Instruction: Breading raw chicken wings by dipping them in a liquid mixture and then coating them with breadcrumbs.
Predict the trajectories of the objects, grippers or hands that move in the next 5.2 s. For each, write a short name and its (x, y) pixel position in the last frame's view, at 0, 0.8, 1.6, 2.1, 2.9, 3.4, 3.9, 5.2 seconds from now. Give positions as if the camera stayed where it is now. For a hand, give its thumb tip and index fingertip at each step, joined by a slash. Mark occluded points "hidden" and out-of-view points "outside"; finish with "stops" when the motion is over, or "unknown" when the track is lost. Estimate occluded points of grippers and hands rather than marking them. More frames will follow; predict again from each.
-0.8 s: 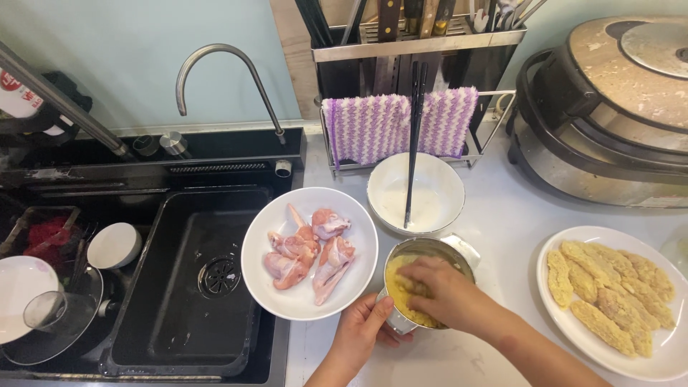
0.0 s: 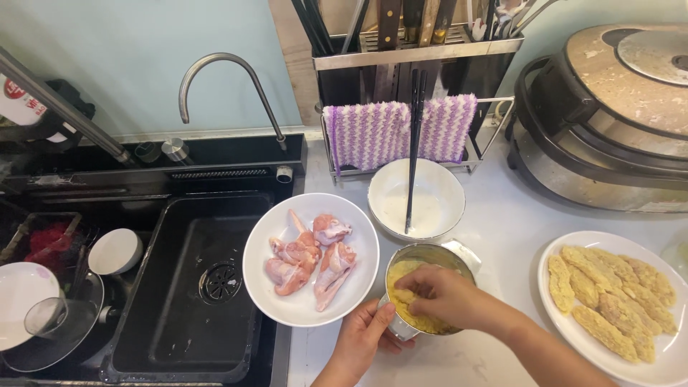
breaded chicken piece: (404, 295) (404, 283) (551, 260) hidden hidden hidden hidden hidden
pair of black chopsticks: (414, 148) (414, 148) (414, 148) (414, 148) (416, 153) (478, 155) (488, 208) (461, 231)
left hand: (389, 305)/(403, 313) (389, 307)/(402, 316) (381, 306)/(397, 312) (389, 301)/(404, 306) (328, 302)/(324, 270) (391, 213)/(384, 210) (421, 302)/(415, 299) (381, 301)/(401, 304)
right hand: (414, 309)/(397, 281) (414, 293)/(401, 274) (543, 275)/(533, 250) (496, 274)/(489, 257) (409, 155)/(418, 163) (454, 140)/(456, 170) (452, 218)/(449, 210) (427, 231)/(426, 223)

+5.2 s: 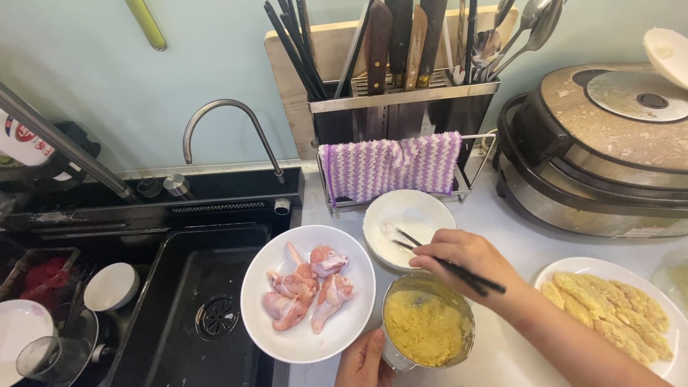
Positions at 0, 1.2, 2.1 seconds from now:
small raw chicken piece: (391, 231) (415, 220) (433, 198)
pair of black chopsticks: (448, 264) (511, 229) (546, 221)
right hand: (418, 263)/(417, 255) (527, 205)/(493, 221) (563, 195)/(523, 211)

